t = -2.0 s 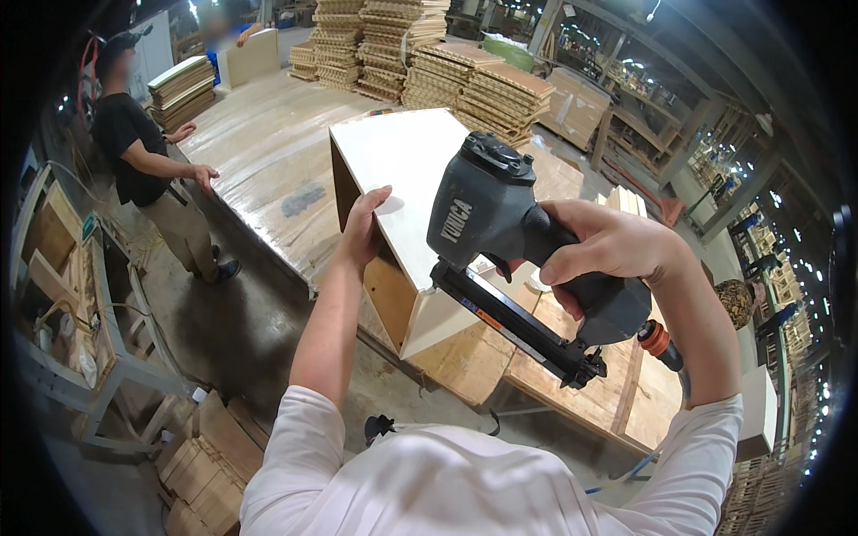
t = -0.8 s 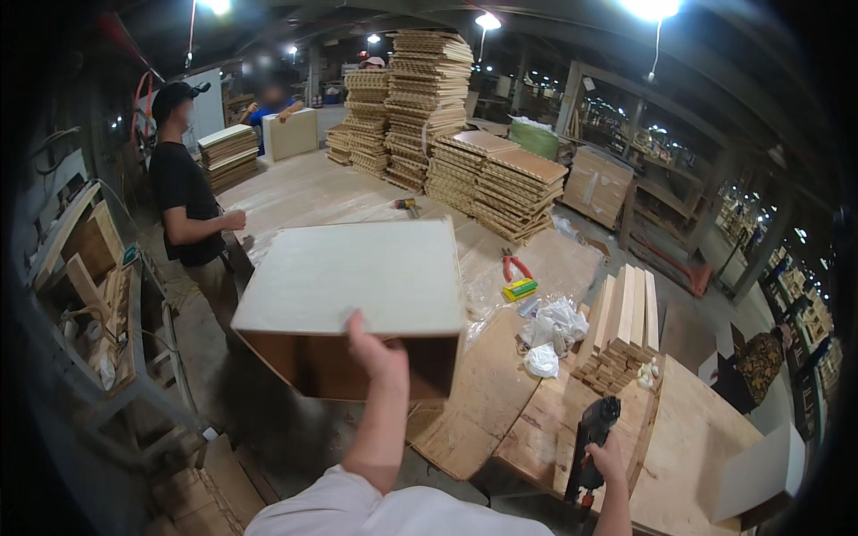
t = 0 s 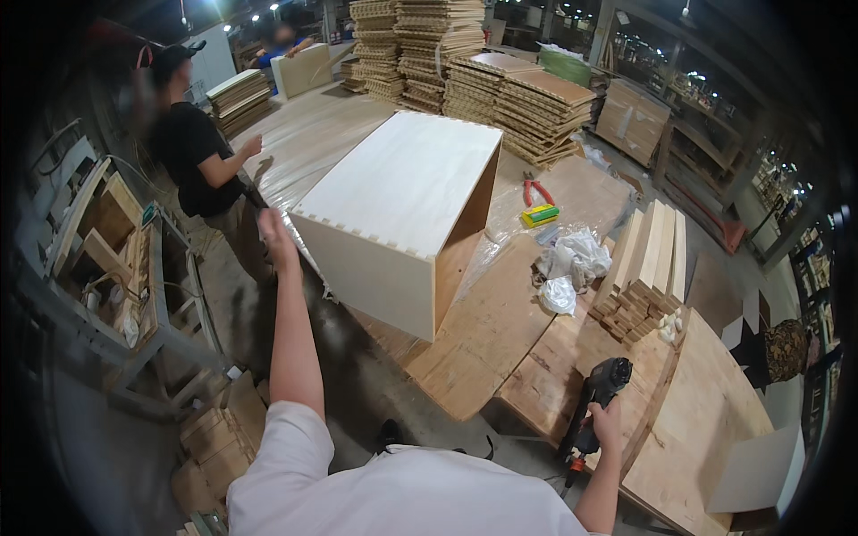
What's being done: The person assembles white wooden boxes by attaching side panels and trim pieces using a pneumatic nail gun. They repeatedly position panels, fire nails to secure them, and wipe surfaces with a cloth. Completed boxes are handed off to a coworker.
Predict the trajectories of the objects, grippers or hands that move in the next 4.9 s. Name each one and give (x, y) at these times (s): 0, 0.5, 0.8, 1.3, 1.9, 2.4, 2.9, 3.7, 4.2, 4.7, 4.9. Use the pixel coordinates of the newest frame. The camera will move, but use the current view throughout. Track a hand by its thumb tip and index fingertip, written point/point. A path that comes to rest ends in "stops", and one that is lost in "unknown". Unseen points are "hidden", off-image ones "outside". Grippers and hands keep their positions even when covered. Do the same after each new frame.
white wooden drawer box: (395, 221) (457, 246) (457, 245) (457, 242) (444, 239) (426, 237) (424, 239) (452, 237) (450, 239) (444, 237) (453, 237)
pneumatic nail gun: (597, 409) (642, 335) (590, 259) (565, 252) (439, 246) (309, 243) (331, 248) (608, 394) (592, 379) stops
left hand: (284, 208)/(282, 205) (396, 314)/(387, 303) (398, 315)/(390, 304) (399, 316)/(390, 308) (402, 316)/(387, 313) (406, 319)/(387, 318) (405, 318)/(388, 316) (362, 270)/(368, 256) (359, 274)/(365, 257) (352, 281)/(358, 265) (331, 269)/(348, 259)
right hand: (594, 407)/(602, 399) (661, 339)/(654, 326) (627, 253)/(626, 245) (615, 251)/(618, 245) (540, 263)/(544, 258) (457, 265)/(467, 257) (474, 272)/(482, 260) (600, 397)/(615, 382) (473, 252)/(463, 252) (457, 232)/(449, 233) (524, 235)/(510, 231)

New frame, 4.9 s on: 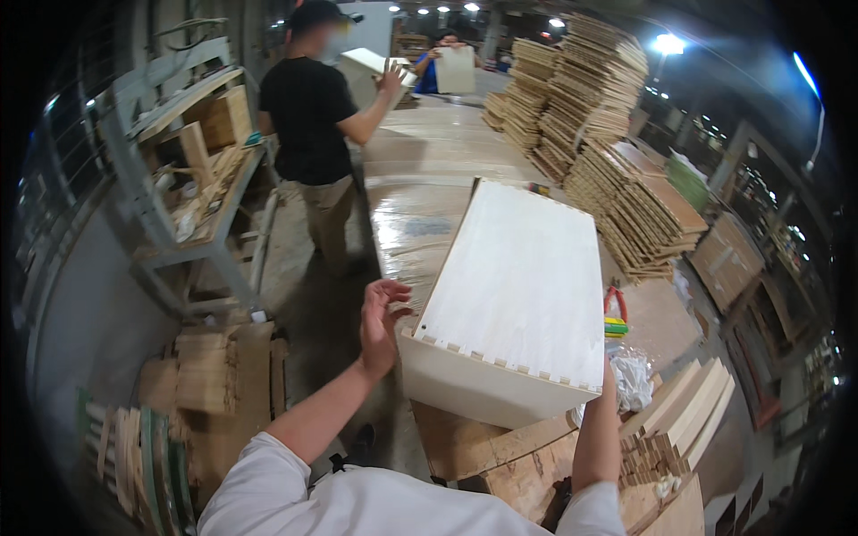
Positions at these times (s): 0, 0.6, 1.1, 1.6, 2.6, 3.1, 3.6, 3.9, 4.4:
white wooden drawer box: (509, 301) (516, 315) (477, 309) (487, 324) (497, 331) (500, 325) (497, 333) (493, 331) (502, 337)
white plastic glue bag: (587, 410) (587, 410) (587, 410) (583, 406) (490, 353) (412, 332) (467, 359) (558, 399) (618, 421)
left hand: (376, 287)/(397, 283) (458, 222)/(469, 232) (405, 216)/(384, 221) (372, 269)/(391, 282) (440, 266)/(440, 241) (443, 273)/(443, 243) (440, 271)/(443, 243) (431, 267)/(437, 240) (427, 264)/(434, 239)
right hand: (578, 331)/(567, 320) (533, 423)/(526, 417) (545, 383)/(530, 382) (584, 411)/(586, 416) (529, 347)/(536, 341) (431, 313)/(437, 325) (487, 339)/(494, 352) (578, 379)/(582, 386) (636, 403)/(638, 409)

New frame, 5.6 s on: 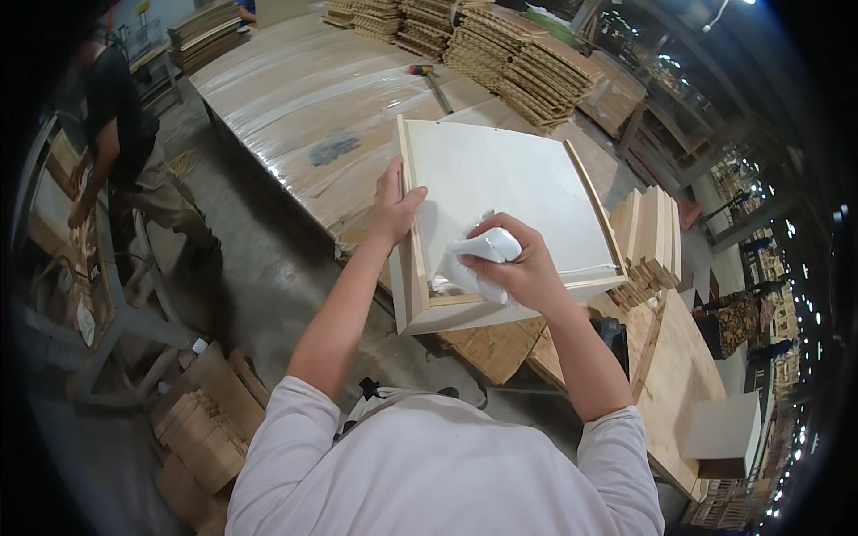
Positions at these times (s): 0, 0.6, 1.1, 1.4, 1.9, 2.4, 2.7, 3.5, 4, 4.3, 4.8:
white wooden drawer box: (503, 214) (482, 232) (479, 229) (464, 226) (424, 225) (453, 216) (480, 218) stops
white plastic glue bag: (480, 260) (642, 262) (643, 270) (628, 296) (580, 265) stops
wooden trim strip: (674, 234) (674, 234) (674, 234) (674, 234) (674, 234) (687, 241) (677, 219) (514, 251) (524, 269) (522, 272) (517, 272)
left hand: (422, 189)/(399, 156) (406, 190)/(393, 158) (405, 188)/(391, 159) (392, 189)/(380, 159) (359, 187)/(354, 167) (394, 169)/(381, 145) (589, 211)/(622, 181) (529, 257)/(513, 233) (524, 284)/(522, 253) (525, 296)/(532, 249) (530, 297)/(533, 251)
right hand: (470, 264)/(475, 244) (634, 252)/(639, 245) (634, 266)/(640, 256) (637, 291)/(623, 277) (597, 262)/(603, 254) (682, 263)/(688, 262) (691, 278)/(678, 264) (590, 247)/(584, 231) (590, 274)/(585, 258) stops

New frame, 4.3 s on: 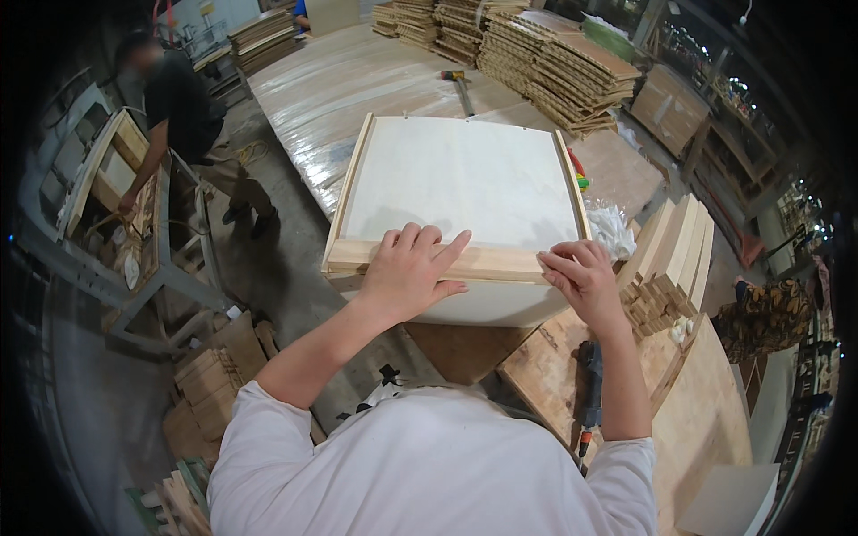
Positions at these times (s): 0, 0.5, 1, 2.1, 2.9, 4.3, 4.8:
white wooden drawer box: (459, 214) (459, 214) (448, 209) (447, 199) (444, 193) (465, 196) (480, 202)
pneumatic nail gun: (590, 386) (590, 386) (590, 386) (617, 363) (543, 340) (560, 338) (571, 339)
wooden trim strip: (453, 260) (449, 260) (411, 241) (436, 249) (440, 252) (500, 249) (517, 241)
left hand: (458, 288)/(464, 235) (466, 291)/(470, 239) (392, 261)/(411, 227) (477, 292)/(493, 270) (475, 294)/(485, 270) (546, 266)/(563, 248) (501, 248)/(517, 220)
right hand: (548, 275)/(548, 257) (553, 276)/(550, 258) (470, 317)/(478, 271) (606, 392)/(608, 375) (547, 368)/(544, 363) (537, 356)/(541, 352) (551, 355)/(548, 355)

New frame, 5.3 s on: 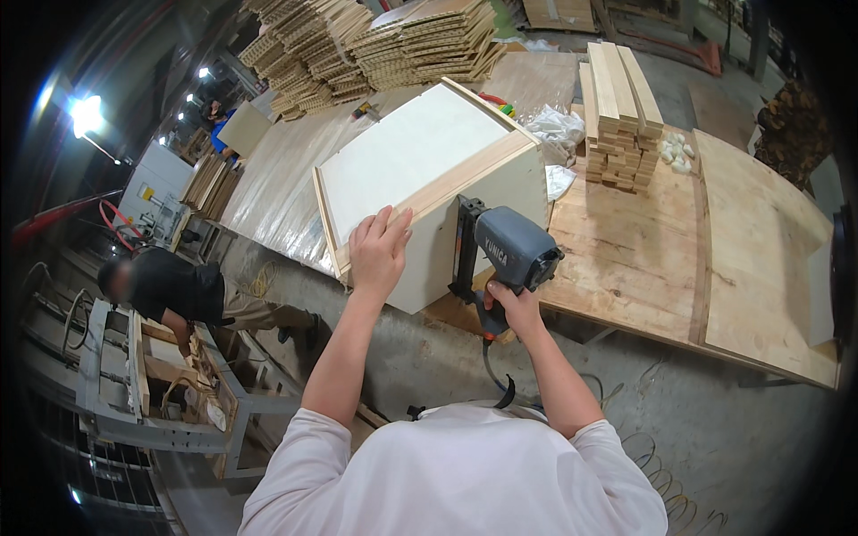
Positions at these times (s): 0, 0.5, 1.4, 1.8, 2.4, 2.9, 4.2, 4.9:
white wooden drawer box: (429, 188) (433, 188) (428, 188) (421, 193) (427, 192) (426, 215) (418, 206) (383, 256)
pneumatic nail gun: (503, 257) (499, 266) (442, 304) (440, 311) (481, 347) (497, 362) (624, 263) (622, 266)
wooden trim strip: (436, 190) (439, 186) (426, 194) (416, 202) (432, 196) (446, 224) (438, 209) (419, 324)
left hand: (406, 235)/(410, 212) (392, 243)/(391, 216) (379, 273)/(370, 239) (381, 275)/(371, 241) (367, 241)/(357, 224) (444, 279)/(423, 266) (349, 263)/(341, 249) (330, 366)/(334, 340)
right hand: (489, 285)/(491, 282) (485, 292)/(488, 293) (432, 336)/(437, 331) (429, 340)/(434, 333) (453, 369)/(458, 350) (474, 372)/(478, 360) (605, 278)/(620, 246) (503, 259)/(484, 257)

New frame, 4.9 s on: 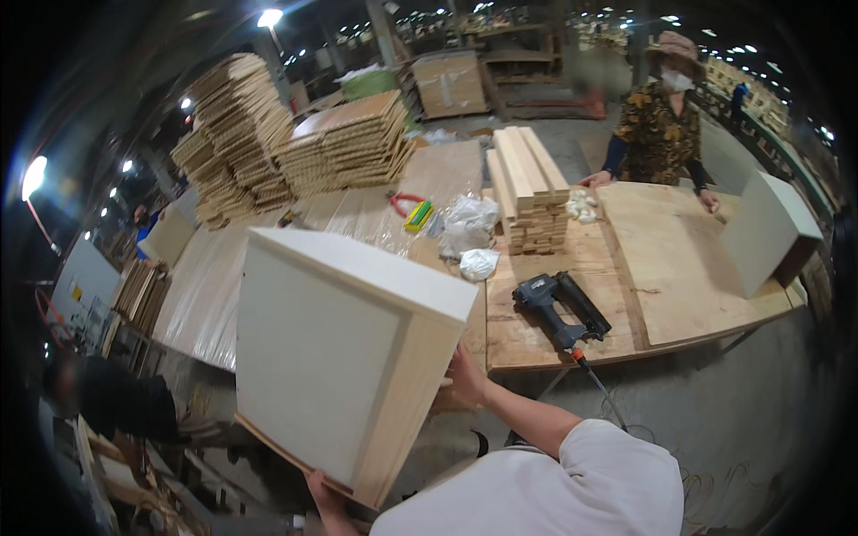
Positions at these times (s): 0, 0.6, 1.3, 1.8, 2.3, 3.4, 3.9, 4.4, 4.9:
white wooden drawer box: (349, 355) (667, 253) (706, 235) (661, 190) stops
pneumatic nail gun: (560, 308) (560, 308) (560, 308) (560, 308) (562, 308) (587, 303) (576, 281) stops
white plastic glue bag: (479, 264) (479, 264) (479, 264) (479, 264) (495, 245) (486, 258) (486, 258) (492, 284) (507, 276)
wooden trim strip: (406, 409) (707, 379) (739, 253) (741, 253) (741, 253) hidden hidden hidden hidden
crumpled beige rag: (463, 239) (463, 239) (463, 239) (463, 239) (463, 239) (463, 239) (463, 225) (461, 218) (465, 226)
left hand: (319, 468)/(314, 443) (583, 318)/(556, 255) (687, 219)/(657, 206) (456, 265)/(455, 272) (493, 245)/(490, 242) (450, 254)/(445, 254) (467, 245)/(463, 249) (460, 231)/(458, 221) (457, 237)/(449, 228)
right hand: (461, 337)/(439, 341) (699, 352)/(682, 328) (736, 299)/(730, 297) (635, 335)/(632, 329) (556, 324)/(564, 304) (605, 299)/(609, 298) (497, 245)/(503, 242) (500, 276)/(502, 271) (512, 265)/(512, 263)

